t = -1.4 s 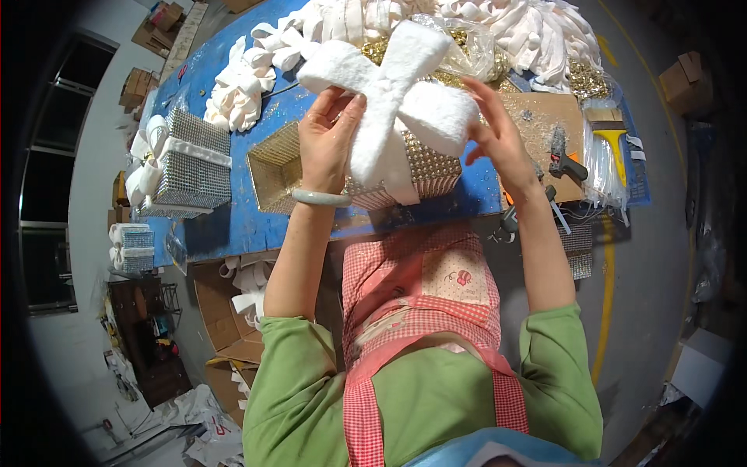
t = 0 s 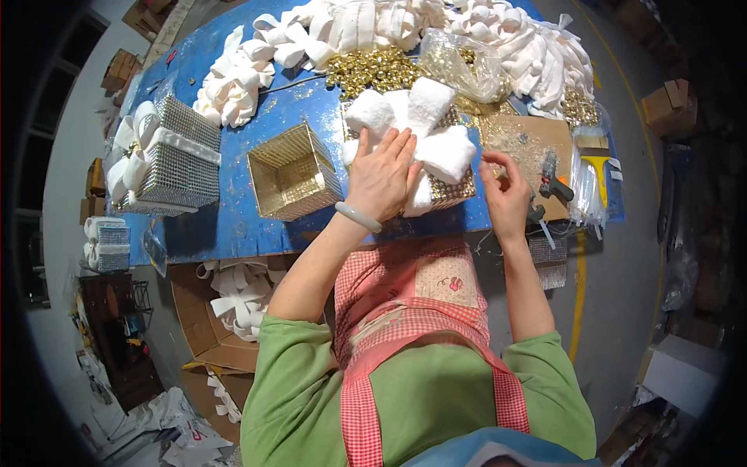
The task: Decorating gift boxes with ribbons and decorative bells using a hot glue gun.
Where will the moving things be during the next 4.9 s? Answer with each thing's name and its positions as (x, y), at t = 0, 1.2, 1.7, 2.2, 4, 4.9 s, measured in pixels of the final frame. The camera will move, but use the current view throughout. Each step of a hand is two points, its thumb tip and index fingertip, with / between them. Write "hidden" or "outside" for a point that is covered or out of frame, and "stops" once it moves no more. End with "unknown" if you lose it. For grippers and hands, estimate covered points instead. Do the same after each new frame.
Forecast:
black hot glue gun with orange trigger: (528, 208) (520, 199) (519, 201) (518, 205) (487, 126) (523, 145)
left hand: (422, 165)/(417, 138) (306, 93)/(314, 86) (436, 60)/(435, 61) (471, 78)/(472, 73) (300, 127)/(314, 122) (312, 140)/(316, 129)
right hand: (488, 170)/(491, 162) (528, 208)/(514, 212) (523, 211)/(513, 203) (515, 215)/(506, 205) (498, 169)/(491, 139) (538, 184)/(521, 169)

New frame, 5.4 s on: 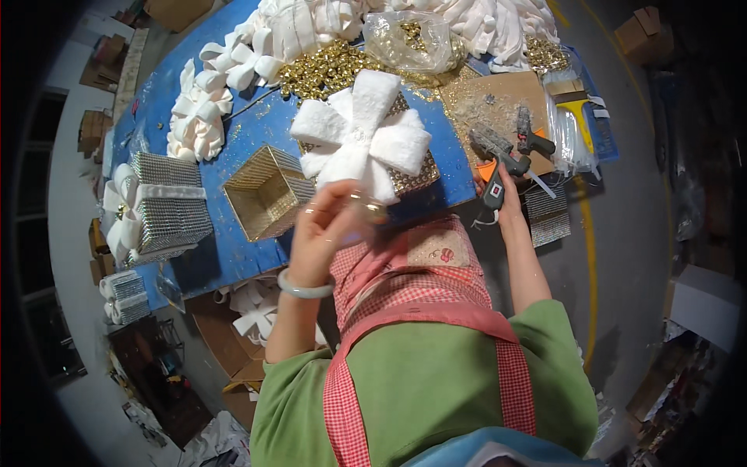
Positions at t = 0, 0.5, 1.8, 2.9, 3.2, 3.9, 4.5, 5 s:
cluster of gold bells: (368, 207) (444, 227) (437, 234) (432, 234) (433, 236) (424, 229) (357, 129) (361, 135)
left hand: (353, 200)/(356, 182) (438, 217)/(448, 212) (430, 221)/(442, 221) (428, 231)/(433, 220) (426, 228)/(431, 219) (421, 225)/(423, 212) (353, 125)/(349, 117) (354, 140)/(348, 122)
right hand: (506, 164)/(489, 165) (504, 202)/(505, 191) (457, 238)/(453, 224) (449, 242)/(443, 227) (448, 249)/(443, 237) (445, 236)/(443, 217) (373, 136)/(364, 119) (381, 138)/(374, 122)

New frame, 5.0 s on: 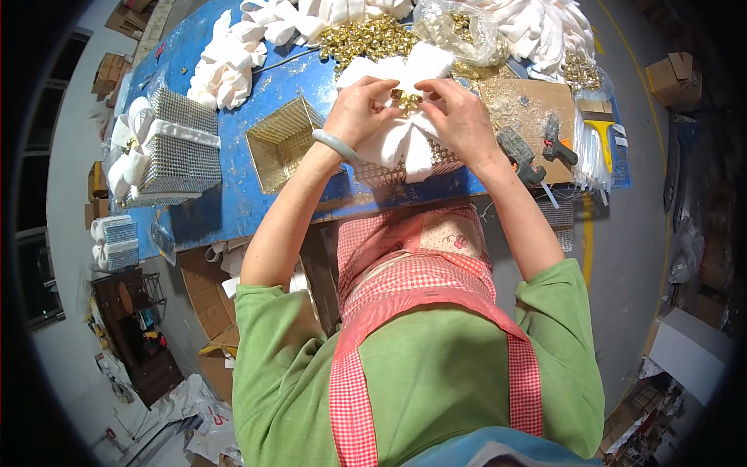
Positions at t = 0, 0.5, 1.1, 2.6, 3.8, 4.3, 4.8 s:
cluster of gold bells: (407, 102) (408, 103) (406, 107) (403, 103) (447, 110) hidden hidden
left hand: (398, 106)/(395, 88) (406, 112)/(404, 93) (406, 113)/(404, 94) (193, 241)/(193, 236) (162, 231)/(152, 245) (170, 243)/(162, 251) (159, 250)/(160, 258)
right hand: (429, 108)/(425, 91) (424, 110)/(421, 98) (425, 111)/(426, 107) (418, 108)/(412, 91) (454, 103)/(449, 93) (477, 121)/(467, 100) (453, 113)/(447, 95)

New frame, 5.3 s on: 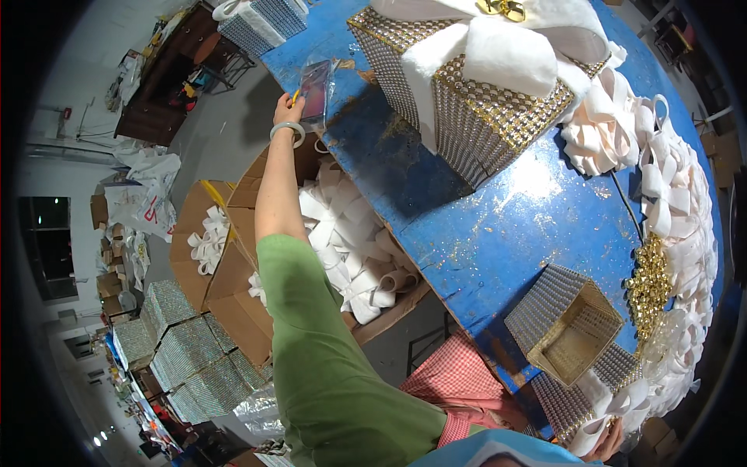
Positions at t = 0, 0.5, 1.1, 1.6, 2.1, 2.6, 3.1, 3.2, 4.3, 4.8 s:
left hand: (307, 97)/(294, 93) (312, 90)/(284, 91) (298, 101)/(281, 97) (311, 106)/(288, 95) (280, 90)/(280, 96) (305, 98)/(290, 95) (314, 102)/(291, 95) (314, 101)/(291, 94) (309, 93)/(295, 95) (293, 104)/(281, 102)
right hand: (613, 429)/(624, 419) (613, 434)/(625, 423) (602, 441)/(613, 431) (604, 442)/(615, 432) (605, 442)/(615, 434) (608, 438)/(619, 430) stops

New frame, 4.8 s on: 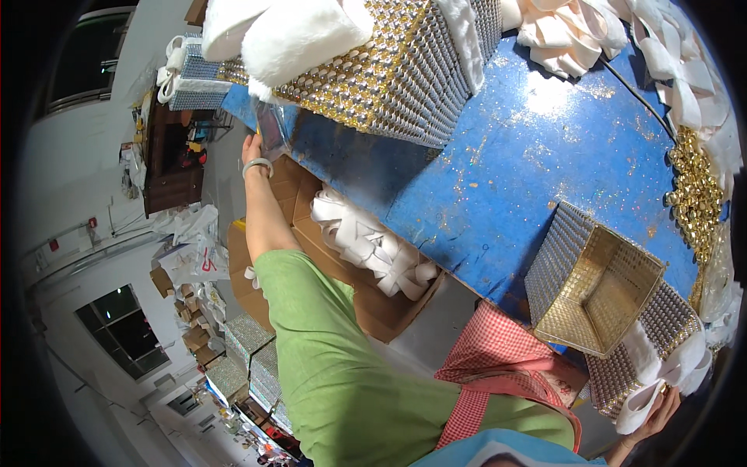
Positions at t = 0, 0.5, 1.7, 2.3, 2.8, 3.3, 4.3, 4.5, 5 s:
cluster of gold bells: hidden hidden hidden hidden (667, 386) (666, 380) hidden hidden (666, 354)
left hand: (264, 133)/(256, 135) (266, 133)/(256, 133) (264, 121)/(262, 127) (264, 117)/(261, 127) (255, 138)/(252, 144) (388, 302)/(396, 271) (661, 351)/(668, 346) (659, 347)/(673, 341) (661, 344)/(674, 337)
right hand: (670, 397)/(682, 386) (670, 397)/(682, 385) (670, 396)/(683, 385) (671, 397)/(683, 385) (670, 394)/(683, 383) (656, 397)/(672, 385) (662, 384)/(666, 375) (664, 379)/(664, 374) (665, 376)/(669, 370)

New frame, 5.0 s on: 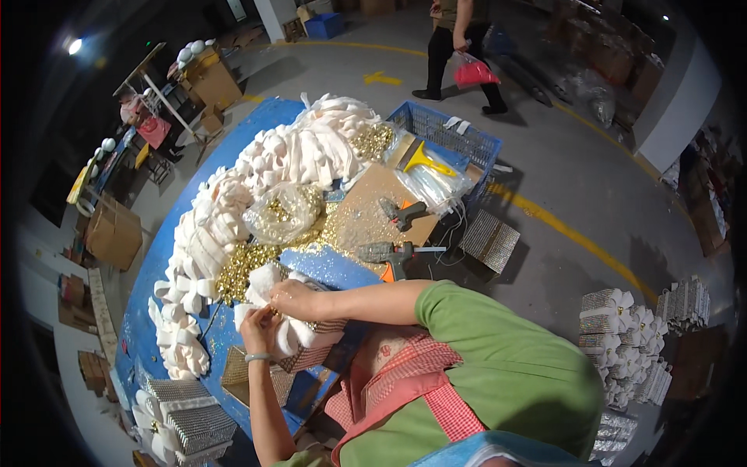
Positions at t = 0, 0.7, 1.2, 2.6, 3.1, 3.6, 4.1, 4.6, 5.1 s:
fluffy white ribbon bow: (274, 311) (274, 311) (274, 311) (270, 291) (275, 298) (289, 313) stops
gold studded gift box with white ribbon: (299, 329) (299, 329) (299, 329) (289, 311) (293, 315) (303, 325) stops
cluster of gold bells: (275, 312) (278, 314) (277, 314) (268, 287) (273, 297) (285, 313) stops
left hand: (277, 316)/(268, 308) (285, 319)/(278, 308) (286, 319)/(278, 309) (252, 334)/(251, 327) (252, 344)/(253, 333) (269, 332)/(260, 323) (294, 319)/(283, 305) (294, 320)/(286, 308) unknown
right hand: (282, 306)/(280, 302) (289, 308)/(285, 304) (290, 307)/(285, 304) (312, 257)/(303, 259) (327, 270)/(317, 271) (313, 275)/(312, 271) (302, 307)/(296, 303) stops

